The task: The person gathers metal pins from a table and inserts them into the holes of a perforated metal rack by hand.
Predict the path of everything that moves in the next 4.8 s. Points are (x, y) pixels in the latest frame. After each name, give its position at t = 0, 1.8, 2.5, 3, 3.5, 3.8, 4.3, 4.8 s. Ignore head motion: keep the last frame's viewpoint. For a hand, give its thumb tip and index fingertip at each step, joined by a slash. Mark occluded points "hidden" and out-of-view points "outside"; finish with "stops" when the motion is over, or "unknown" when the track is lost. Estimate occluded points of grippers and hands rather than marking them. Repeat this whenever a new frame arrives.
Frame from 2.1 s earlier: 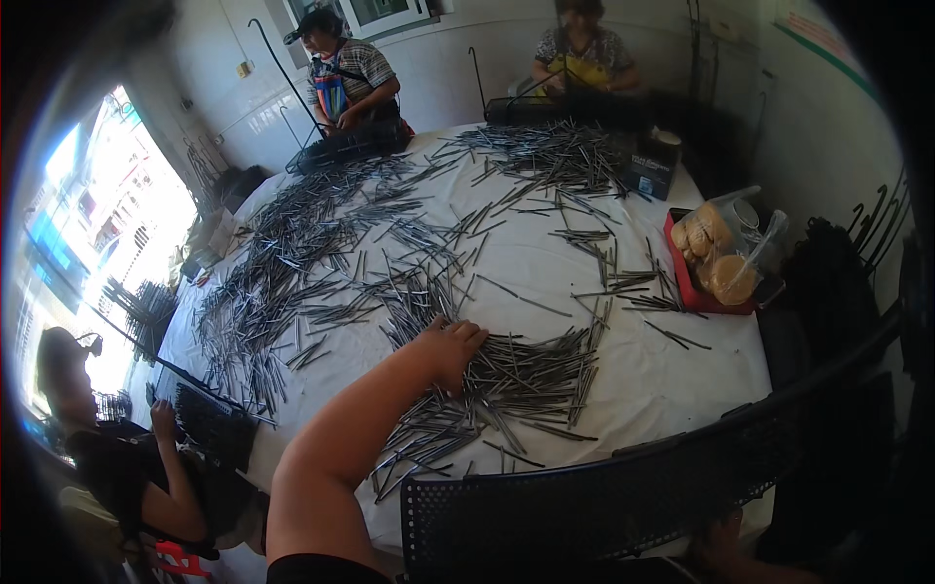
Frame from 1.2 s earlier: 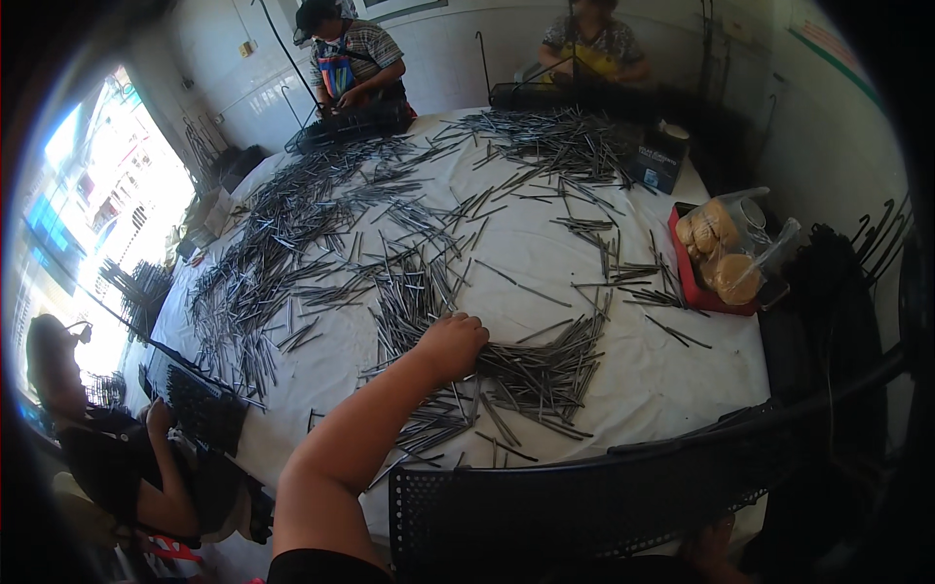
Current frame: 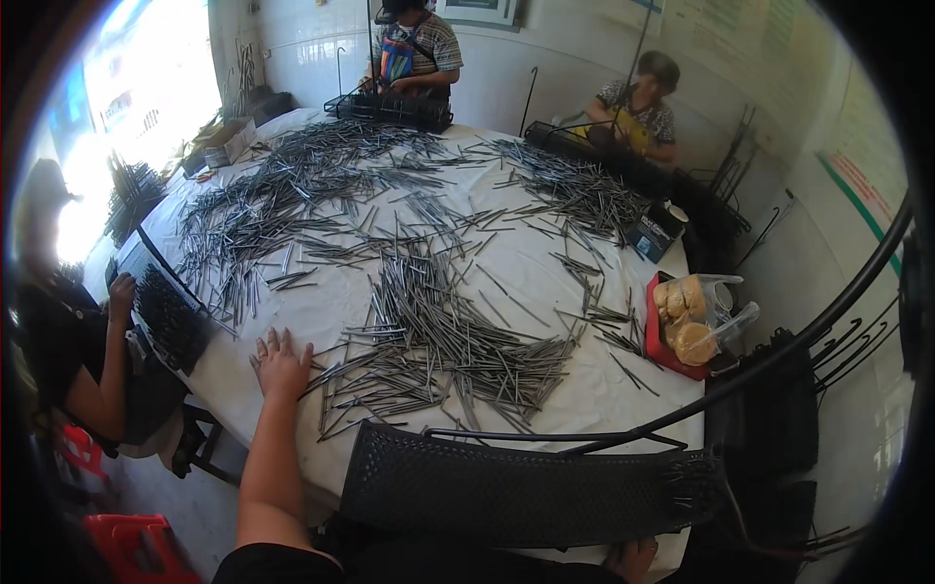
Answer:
left hand: (309, 348)/(284, 331) (299, 394)/(295, 397) (297, 394)/(293, 396) (244, 358)/(257, 378) (307, 392)/(302, 399) (307, 390)/(303, 398) (307, 391)/(303, 396) (302, 397)/(284, 383)
right hand: (619, 543)/(625, 534) (620, 537)/(628, 528) (620, 538)/(627, 528) (620, 536)/(631, 525) (627, 533)/(637, 521) (628, 532)/(641, 519) (625, 536)/(635, 527) (621, 542)/(628, 536)

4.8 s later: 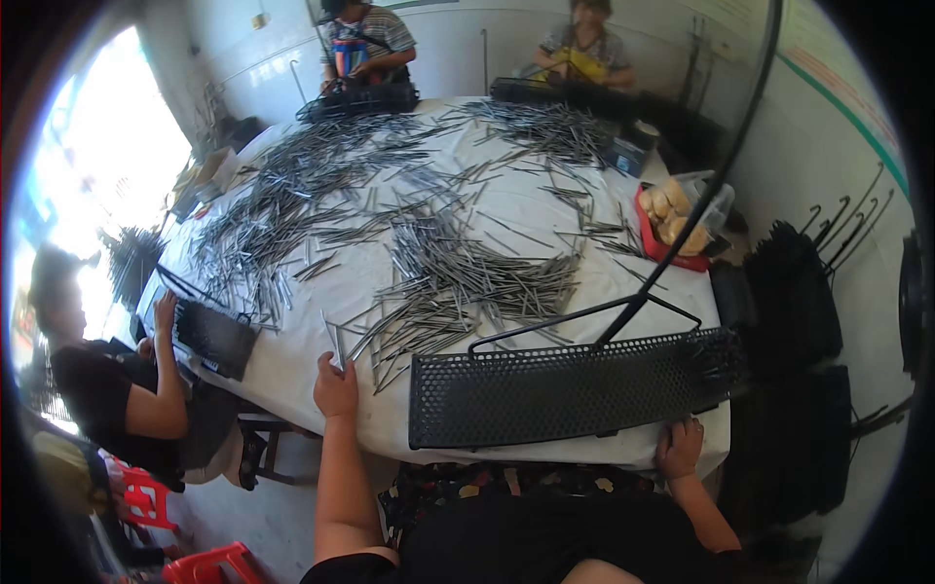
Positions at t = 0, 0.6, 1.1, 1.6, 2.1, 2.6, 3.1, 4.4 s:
large bundle of metal pins: hidden hidden hidden hidden (489, 282) (489, 282) (497, 282) (505, 246)
few loose metal pins: (333, 339) (332, 325) (353, 311) hidden hidden hidden hidden hidden
left hand: (349, 363)/(331, 355) (343, 331)/(325, 332) (345, 330)/(340, 330) (436, 272)/(429, 264) (110, 107)/(134, 70) (469, 255)/(460, 255) (492, 317)/(509, 248) (505, 261)/(497, 251)

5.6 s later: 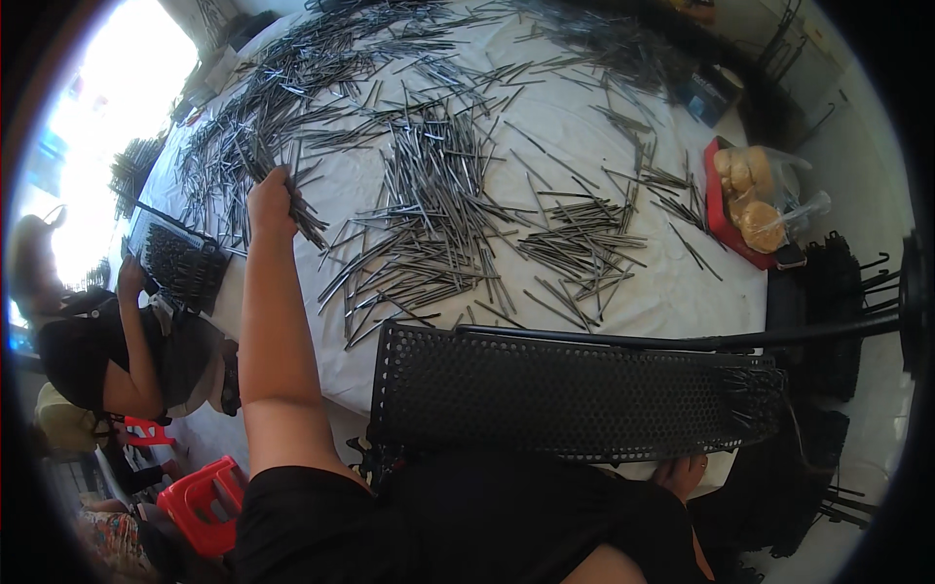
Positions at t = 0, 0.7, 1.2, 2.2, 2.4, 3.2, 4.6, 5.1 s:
large bundle of metal pins: (283, 193) (274, 202) (279, 203) (307, 371) (329, 428) (356, 459) (501, 511) (502, 506)
left hand: (287, 167)/(288, 175) (286, 190)/(282, 197) (297, 196)/(292, 196) (312, 369)/(313, 385) (332, 429)/(334, 439) (358, 447)/(362, 449) (508, 539)/(522, 521) (514, 527)/(523, 515)
right hand: (669, 460)/(684, 436) (675, 456)/(687, 437) (675, 456)/(687, 436) (640, 562)/(645, 557) outside (419, 580)/(419, 567) (480, 493)/(466, 490) (504, 478)/(490, 488)

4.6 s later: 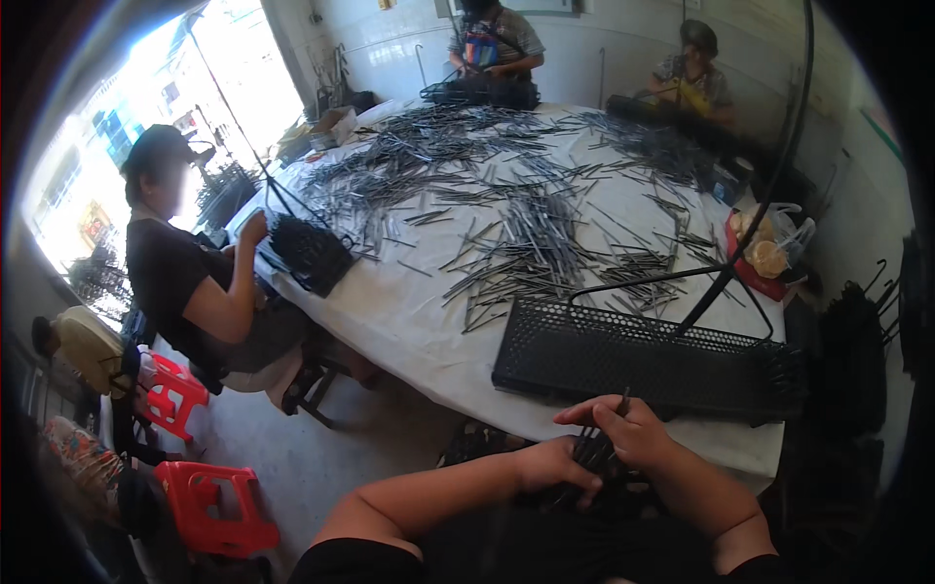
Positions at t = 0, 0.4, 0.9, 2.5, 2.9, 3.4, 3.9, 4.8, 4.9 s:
large bundle of metal pins: (589, 460) (588, 456) (575, 460) (604, 444) (596, 459) (615, 418) (621, 421) (610, 409) (610, 410)
small pinch of metal pins: hidden hidden hidden hidden hidden hidden (666, 418) (769, 343) (766, 342)
left hand: (596, 487)/(606, 475) (600, 477)/(605, 472) (587, 467)/(594, 459) (608, 464)/(615, 450) (599, 511)/(618, 474) (626, 438)/(625, 436) (637, 444)/(636, 435) (623, 431)/(622, 430) (623, 432)/(622, 430)
right hand: (582, 412)/(565, 424) (603, 393)/(589, 412) (584, 461)/(586, 454) (639, 439)/(659, 394) (605, 454)/(619, 454) (693, 401)/(703, 383) (661, 418)/(667, 394) (765, 334)/(771, 330) (766, 333)/(771, 330)

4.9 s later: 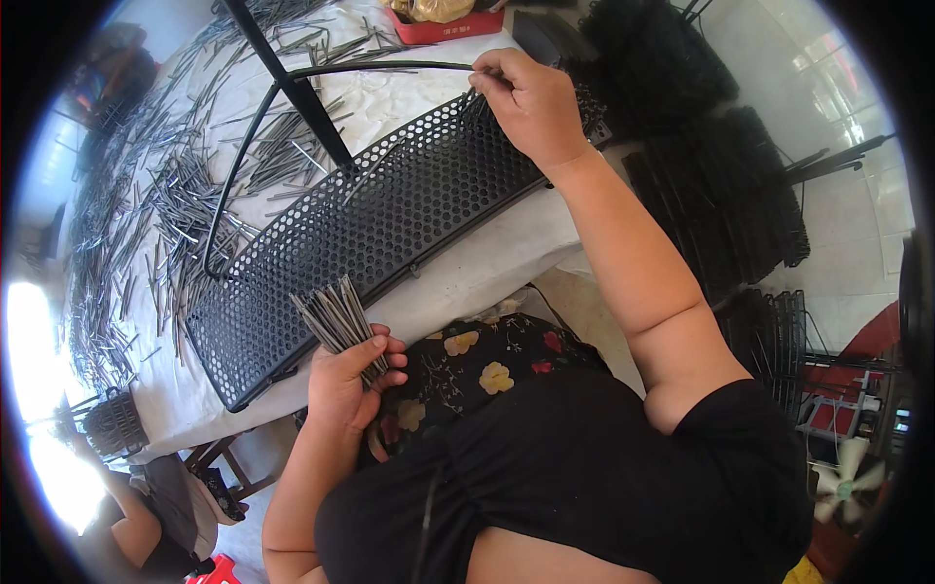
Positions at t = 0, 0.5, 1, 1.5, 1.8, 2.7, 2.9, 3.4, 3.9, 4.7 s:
small pinch of metal pins: (486, 86) (459, 97) (438, 171) (417, 256) (498, 85) (455, 111) hidden hidden hidden hidden
small pinch of metal pins: hidden hidden hidden hidden hidden hidden hidden (369, 307) (413, 236) (478, 104)
left hand: (378, 336)/(380, 329) (378, 337)/(379, 331) (376, 338)/(377, 332) (362, 343)/(364, 337) (368, 343)/(368, 336) (355, 345)/(358, 335) (366, 342)/(368, 334) (380, 344)/(381, 332) (370, 350)/(371, 341) (362, 345)/(369, 334)
right hand: (477, 77)/(482, 68) (449, 82)/(451, 71) (426, 129)/(421, 125) (421, 279)/(400, 264) (482, 90)/(484, 39) (460, 111)/(458, 100) (420, 199)/(413, 178) (376, 304)/(364, 287) (431, 198)/(436, 176) (491, 94)/(493, 86)

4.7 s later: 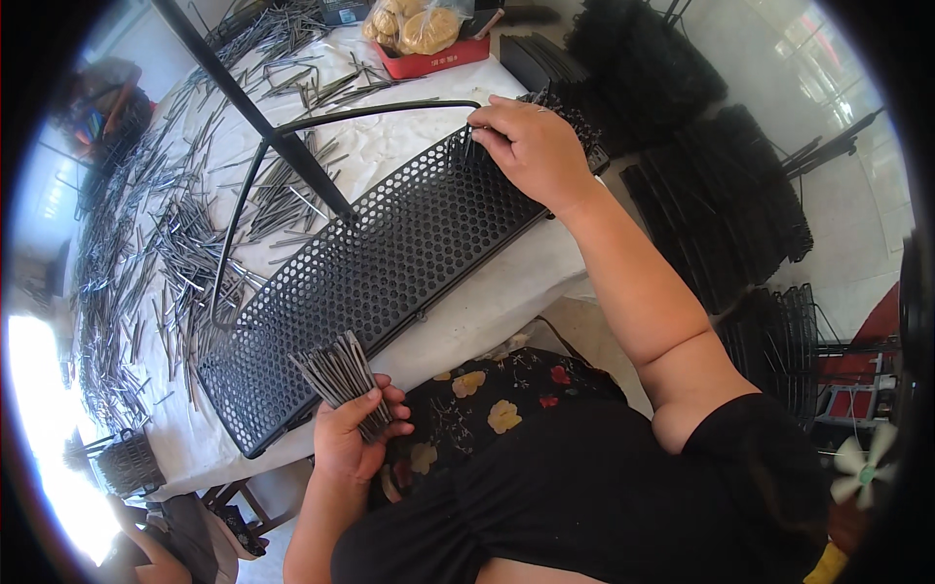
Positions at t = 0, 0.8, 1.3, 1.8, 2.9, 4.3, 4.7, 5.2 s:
large bundle of metal pins: (345, 380) (360, 382) (348, 382) (346, 382) (363, 378) (341, 389) (379, 358) (378, 369)
small pinch of metal pins: hidden (390, 356) (519, 148) (503, 143) hidden hidden hidden hidden
small pinch of metal pins: hidden hidden hidden hidden (388, 354) (510, 151) hidden hidden
small pinch of metal pins: hidden hidden hidden hidden hidden hidden (408, 337) (442, 341)
left hand: (374, 391)/(381, 379) (399, 393)/(396, 377) (380, 394)/(383, 385) (378, 395)/(381, 386) (402, 390)/(403, 377) (368, 392)/(372, 380) (419, 376)/(420, 361) (413, 383)/(415, 374)
right hand: (483, 130)/(485, 122) (385, 360)/(379, 339) (528, 138)/(536, 130) (511, 131)/(517, 118) (389, 361)/(373, 334) (517, 148)/(515, 131) (414, 334)/(395, 294) (444, 307)/(435, 287)

